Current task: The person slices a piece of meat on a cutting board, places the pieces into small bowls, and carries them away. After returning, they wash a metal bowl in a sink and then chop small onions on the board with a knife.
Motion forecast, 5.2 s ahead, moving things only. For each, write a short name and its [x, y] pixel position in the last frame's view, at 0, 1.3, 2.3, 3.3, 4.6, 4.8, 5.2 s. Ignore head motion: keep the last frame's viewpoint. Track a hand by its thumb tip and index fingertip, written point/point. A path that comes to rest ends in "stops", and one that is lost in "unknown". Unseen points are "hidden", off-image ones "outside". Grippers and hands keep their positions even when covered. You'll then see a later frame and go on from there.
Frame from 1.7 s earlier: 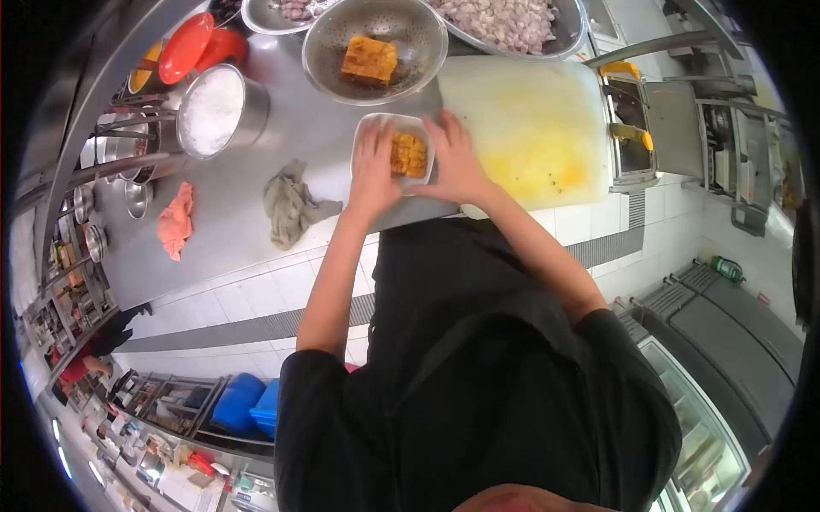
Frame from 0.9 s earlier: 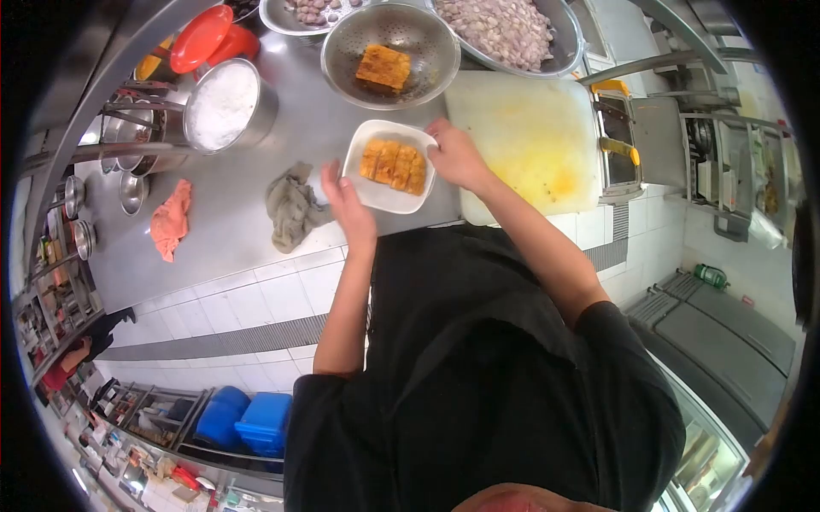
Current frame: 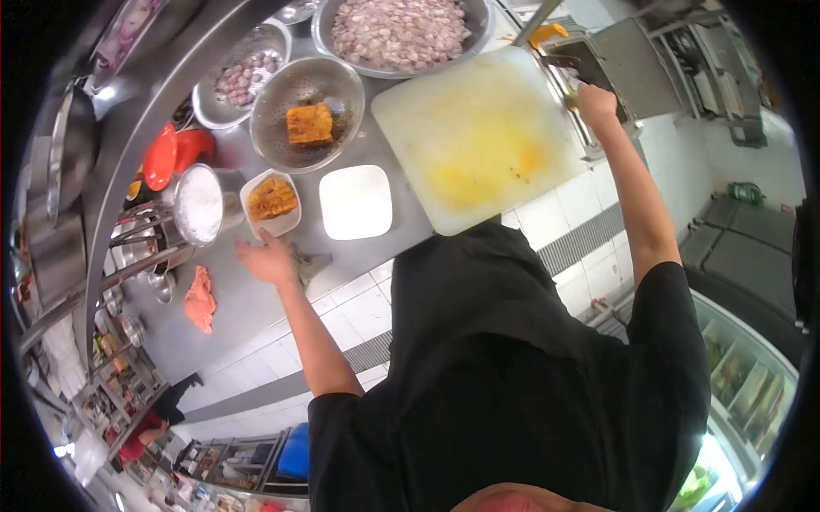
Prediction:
golden-brown block of pork belly: [309, 124] [482, 157] stops
long knife with yellow handle: [570, 97] [545, 171] [509, 162] [486, 166] [487, 158] [504, 176] [489, 164]
left hand: [257, 232]/[240, 241] [486, 172]/[467, 146] [478, 167]/[472, 149] [478, 172]/[470, 152] [472, 173]/[468, 159] stops
right hand: [585, 105]/[583, 90] [561, 210]/[564, 203] [533, 196]/[531, 188] [510, 208]/[510, 200] [508, 204]/[506, 193] [526, 220]/[524, 210] [511, 215]/[509, 204]

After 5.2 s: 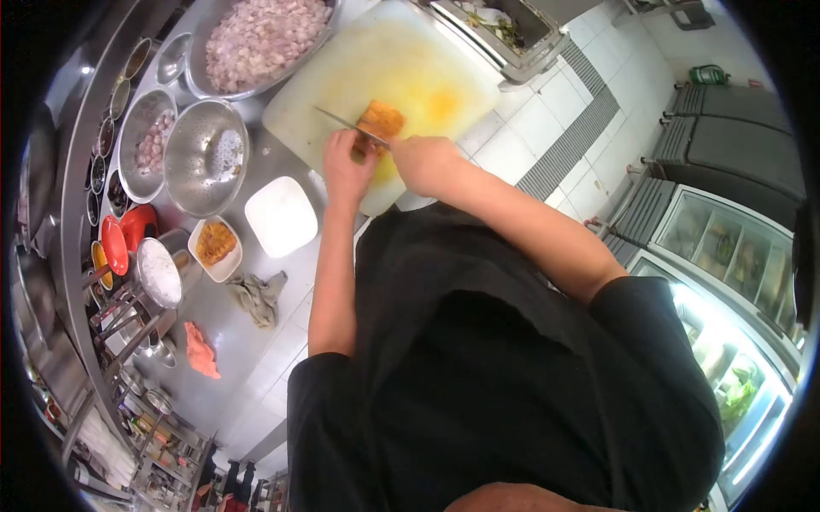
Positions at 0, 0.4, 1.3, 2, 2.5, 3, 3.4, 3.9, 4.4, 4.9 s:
long knife with yellow handle: [365, 133] [450, 128] [419, 162] [392, 154] [385, 153] [358, 131] [421, 116] [464, 116] [427, 118] [391, 116]
left hand: [371, 148]/[364, 137] [262, 265]/[251, 259] [361, 156]/[347, 137] [370, 151]/[361, 133] [364, 151]/[357, 134] [366, 149]/[353, 130] [255, 288]/[237, 289] [257, 301]/[245, 302] [370, 132]/[355, 118] [380, 124]/[371, 110]
right hand: [420, 173]/[416, 162] [491, 179]/[496, 166] [471, 202]/[471, 187] [442, 195]/[438, 181] [430, 196]/[427, 182] [396, 171]/[393, 161] [454, 165]/[461, 150] [487, 152]/[494, 146] [483, 156]/[479, 141] [437, 146]/[435, 137]

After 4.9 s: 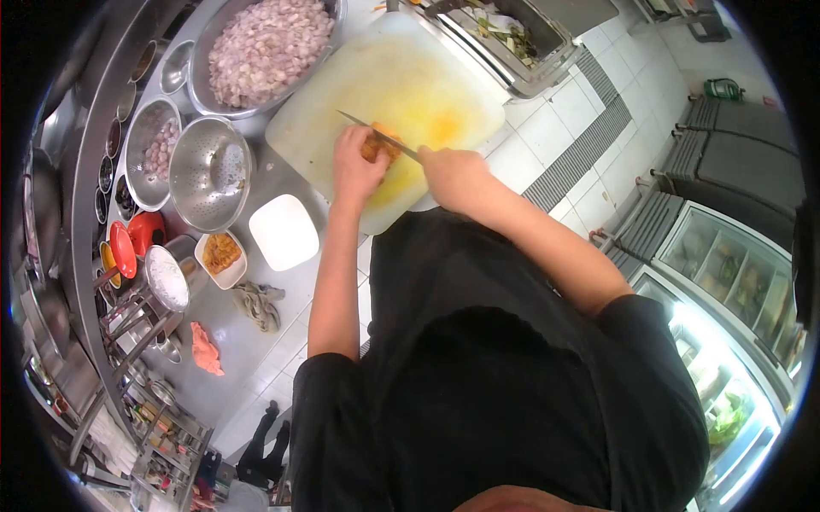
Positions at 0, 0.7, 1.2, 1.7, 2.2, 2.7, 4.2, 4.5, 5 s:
golden-brown block of pork belly: [381, 143] [380, 145] [382, 146] [382, 145] [368, 156] [358, 166] [386, 139] stops
long knife with yellow handle: [391, 142] [387, 145] [416, 177] [410, 136] [443, 110] [501, 98] [436, 74] [432, 90] [431, 96]
left hand: [381, 149]/[372, 135] [379, 150]/[371, 136] [378, 152]/[369, 137] [391, 182]/[356, 148] [384, 167]/[348, 147] [421, 118]/[418, 93] [436, 118]/[437, 114] [437, 119]/[438, 116] [419, 129]/[411, 113]
right hand: [436, 175]/[434, 165] [436, 183]/[433, 172] [451, 211]/[448, 199] [454, 165]/[450, 156] [485, 140]/[483, 130] [521, 132]/[527, 124] [481, 114]/[487, 108] [477, 122]/[479, 115] [481, 137]/[485, 128]

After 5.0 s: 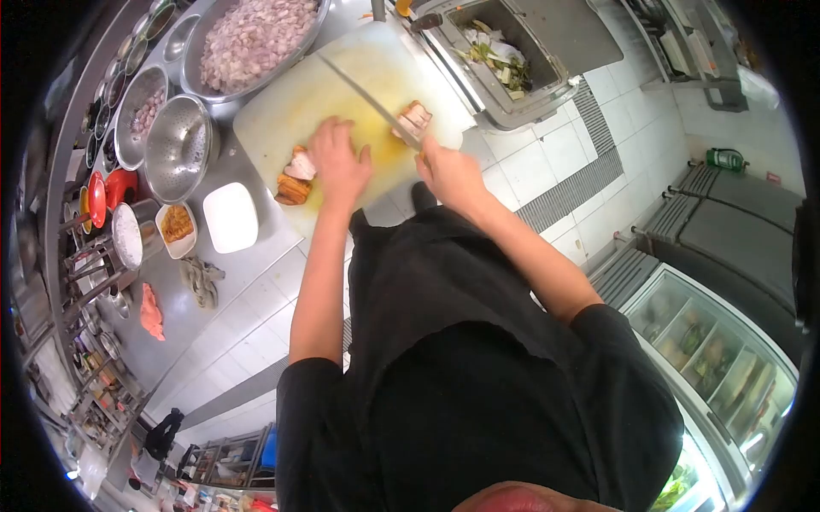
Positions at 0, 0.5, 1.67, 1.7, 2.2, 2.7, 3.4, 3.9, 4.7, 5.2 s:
golden-brown block of pork belly: [331, 148] [379, 145] [382, 145] [382, 145] [359, 160] [356, 157] [356, 157] [354, 156] [363, 146] [364, 147]
long knife with yellow handle: [381, 110] [388, 118] [342, 136] [337, 143] [350, 143] [309, 145] [296, 151] [319, 172] [273, 168] [281, 174]
left hand: [363, 142]/[356, 125] [371, 151]/[362, 139] [325, 174]/[315, 151] [312, 178]/[301, 152] [346, 171]/[336, 165] [343, 170]/[339, 166] [342, 172]/[340, 170] [296, 205]/[285, 178] [334, 189]/[320, 181] [334, 193]/[318, 187]
right hand: [423, 159]/[430, 151] [424, 155]/[433, 148] [395, 174]/[403, 165] [395, 176]/[402, 167] [401, 166]/[408, 157] [375, 161]/[383, 152] [366, 172]/[375, 163] [377, 192]/[381, 177] [350, 181]/[355, 172] [349, 182]/[354, 174]

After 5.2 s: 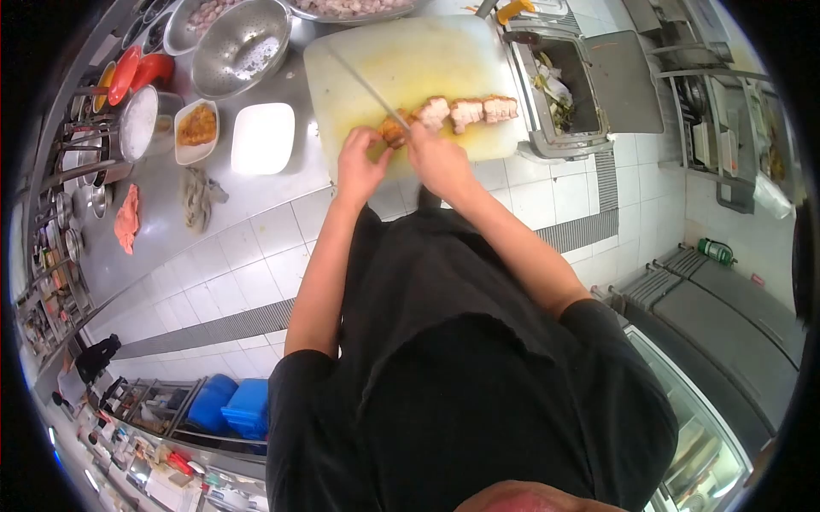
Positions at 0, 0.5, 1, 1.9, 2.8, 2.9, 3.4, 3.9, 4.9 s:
golden-brown block of pork belly: [443, 116] [442, 116] [443, 117] [448, 114] [426, 120] [422, 123] [447, 115] [433, 118] [472, 116]
long knife with yellow handle: [379, 100] [382, 106] [378, 102] [557, 148] [547, 78] stops
left hand: [388, 149]/[377, 137] [389, 150]/[379, 142] [385, 153]/[375, 146] [382, 139]/[400, 101] [385, 145]/[408, 116] [384, 148]/[408, 119] [419, 122]/[450, 98] [407, 130]/[445, 100] [440, 121]/[473, 101]
right hand: [412, 144]/[419, 138] [411, 151]/[421, 144] [412, 149]/[420, 143] [571, 193]/[580, 188] [391, 158]/[421, 134] [391, 159]/[419, 134] [428, 137]/[459, 114] [420, 139]/[451, 116] [452, 135]/[490, 126]

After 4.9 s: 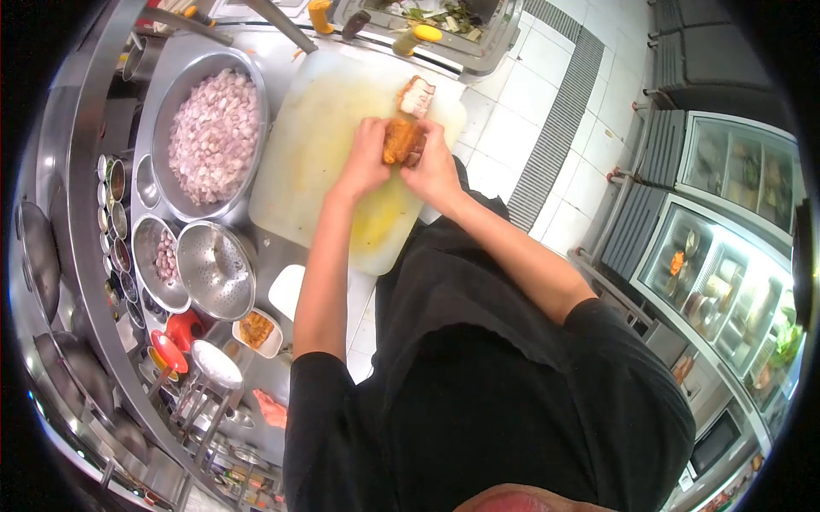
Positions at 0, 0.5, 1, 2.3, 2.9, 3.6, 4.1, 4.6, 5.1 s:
white square bowl: [290, 292] [290, 292] [290, 292] [290, 292] [290, 292] [290, 292] [290, 292] [302, 298] [336, 341]
golden-brown block of pork belly: [402, 138] [407, 144] [432, 100] [293, 309] [281, 343] [281, 343] [281, 343] [294, 309] [329, 352]
left hand: [389, 160]/[390, 118] [393, 167]/[397, 120] [413, 119]/[419, 68] [314, 308]/[278, 295] [274, 349]/[241, 352] [265, 335]/[234, 332] [266, 334]/[237, 330] [309, 322]/[303, 312] [353, 358]/[340, 351]
right hand: [409, 163]/[423, 123] [403, 170]/[423, 130] [428, 121]/[446, 86] [324, 304]/[286, 283] [278, 338]/[257, 331] [258, 330]/[240, 329] [262, 332]/[240, 332] [295, 289]/[285, 279] [282, 312]/[274, 296]

